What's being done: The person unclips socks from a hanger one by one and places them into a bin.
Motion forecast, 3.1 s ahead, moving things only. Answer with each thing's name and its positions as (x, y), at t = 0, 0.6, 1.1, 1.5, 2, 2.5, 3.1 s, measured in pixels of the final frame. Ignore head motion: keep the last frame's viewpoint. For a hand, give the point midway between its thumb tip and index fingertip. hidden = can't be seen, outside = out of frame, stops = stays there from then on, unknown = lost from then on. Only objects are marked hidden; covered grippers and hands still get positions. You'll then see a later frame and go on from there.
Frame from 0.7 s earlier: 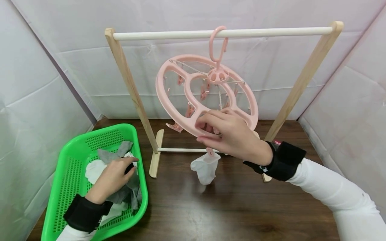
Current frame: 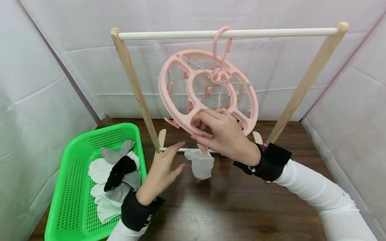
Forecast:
pink round clip hanger: (209, 94) (209, 94) (212, 95) (209, 93) (212, 97) (217, 96) hidden
white sock: (201, 163) (208, 164) (203, 162) (199, 161) (197, 162) (190, 159) hidden
left hand: (186, 154) (202, 156) (198, 155) (196, 154) (193, 154) (187, 153) unknown
right hand: (194, 131) (197, 133) (215, 152) (210, 151) (198, 145) (201, 144) unknown

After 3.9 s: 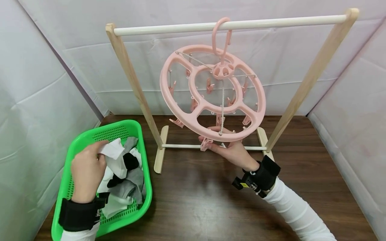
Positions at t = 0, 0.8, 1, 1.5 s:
white sock: (115, 156) (130, 162) stops
left hand: (108, 146) (133, 166) (133, 165) (134, 162)
right hand: (206, 139) (211, 142) (214, 149) (240, 156)

